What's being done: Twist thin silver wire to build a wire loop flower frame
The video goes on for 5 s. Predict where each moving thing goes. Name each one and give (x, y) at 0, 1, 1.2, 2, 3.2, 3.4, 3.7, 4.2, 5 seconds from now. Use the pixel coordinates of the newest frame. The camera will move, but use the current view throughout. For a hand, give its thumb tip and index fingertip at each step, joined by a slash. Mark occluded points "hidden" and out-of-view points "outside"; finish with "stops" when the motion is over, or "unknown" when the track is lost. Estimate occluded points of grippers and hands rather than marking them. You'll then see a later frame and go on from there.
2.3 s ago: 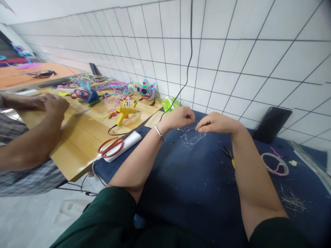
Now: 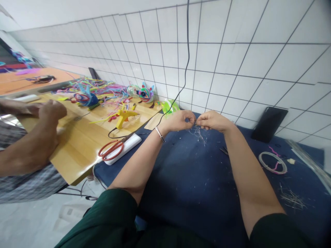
silver wire loop flower frame: (198, 134) (190, 140) (189, 139) (188, 139) (188, 140) (187, 141) (186, 140) (188, 143) (184, 146)
left hand: (190, 124)/(193, 125) (183, 135)/(187, 132) (183, 145)/(183, 143) (182, 142)/(183, 141) stops
right hand: (197, 124)/(198, 126) (202, 140)/(200, 142) (202, 144)/(199, 145) (193, 151)/(190, 151) (192, 130)/(193, 131) (194, 133)/(194, 133) (192, 139)/(191, 141) (195, 138)/(196, 139) (189, 144)/(188, 146)

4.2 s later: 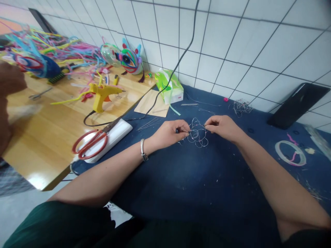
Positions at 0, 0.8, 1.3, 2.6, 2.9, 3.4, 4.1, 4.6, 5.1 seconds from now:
silver wire loop flower frame: (197, 134) (192, 138) (188, 137) (185, 134) (187, 134) (189, 136) (197, 123) (229, 128) (229, 134)
left hand: (187, 134)/(188, 133) (187, 135)/(188, 132) (180, 134)/(182, 134) (170, 124)/(171, 124) (173, 130)/(176, 123) (175, 130)/(179, 127) (183, 112)/(186, 112) (234, 112)/(235, 112) (240, 123)/(240, 124)
right hand: (207, 127)/(207, 128) (198, 135)/(196, 137) (197, 135)/(195, 137) (202, 129)/(200, 131) (202, 129)/(200, 131) (209, 129)/(201, 129) (215, 122)/(213, 124) (242, 123)/(239, 124) (243, 125)/(240, 126)

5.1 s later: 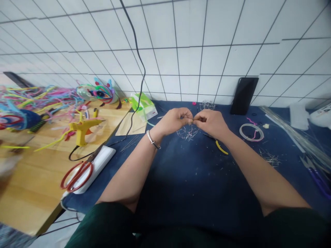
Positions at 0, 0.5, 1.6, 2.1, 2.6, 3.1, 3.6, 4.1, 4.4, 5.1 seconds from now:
silver wire loop flower frame: (187, 132) (190, 127) (194, 135) (191, 137) (195, 140) (195, 138) (192, 138) (190, 137) (190, 135) (189, 139)
left hand: (190, 121)/(192, 121) (187, 121)/(188, 121) (192, 128)/(193, 126) (192, 128)/(194, 127) (194, 130)/(196, 130) (192, 130)/(194, 128) (192, 127)/(191, 125) (190, 123)/(189, 123) (189, 122)/(190, 122) (189, 123)/(191, 126)
right hand: (196, 121)/(195, 123) (199, 119)/(192, 117) (200, 123)/(198, 128) (199, 127)/(196, 130) (200, 131)/(199, 132) (199, 129)/(197, 131) (197, 128)/(195, 130) (194, 128)/(192, 128) (193, 127)/(192, 126) (190, 127)/(192, 130)

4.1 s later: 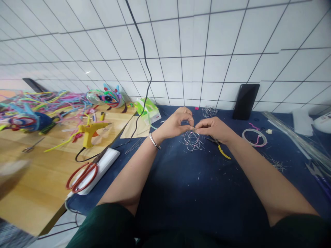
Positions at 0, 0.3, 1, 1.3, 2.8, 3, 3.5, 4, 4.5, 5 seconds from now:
left hand: (194, 127)/(192, 127) (192, 126)/(193, 126) (192, 127)/(194, 130) (191, 128)/(195, 130) (192, 132)/(194, 134) (192, 133)/(194, 135) (192, 132)/(195, 132) (190, 132)/(194, 134) stops

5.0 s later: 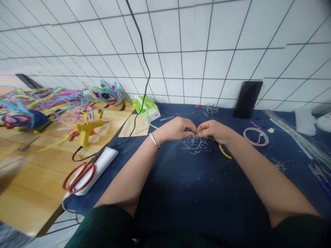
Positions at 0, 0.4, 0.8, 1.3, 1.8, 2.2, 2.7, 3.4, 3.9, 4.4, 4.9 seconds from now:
silver wire loop flower frame: (195, 144) (196, 144) (195, 143) (196, 142) (193, 140) (193, 142) (192, 141) (192, 141) (192, 141) (190, 140) (187, 139)
left hand: (193, 133)/(196, 134) (191, 133)/(195, 136) (192, 133)/(195, 135) (190, 132)/(193, 135) (191, 130)/(193, 133) (191, 132)/(193, 135) (189, 130)/(193, 131) (190, 129)/(193, 131) (189, 128)/(192, 131) (187, 127)/(190, 130) (187, 128)/(188, 132)
right hand: (199, 136)/(198, 136) (199, 136)/(198, 136) (198, 135)/(197, 135) (198, 135)/(196, 135) (196, 134)/(196, 134) (196, 134)/(195, 134) (195, 134)/(196, 134) (195, 133)/(195, 132) (194, 132)/(194, 131) stops

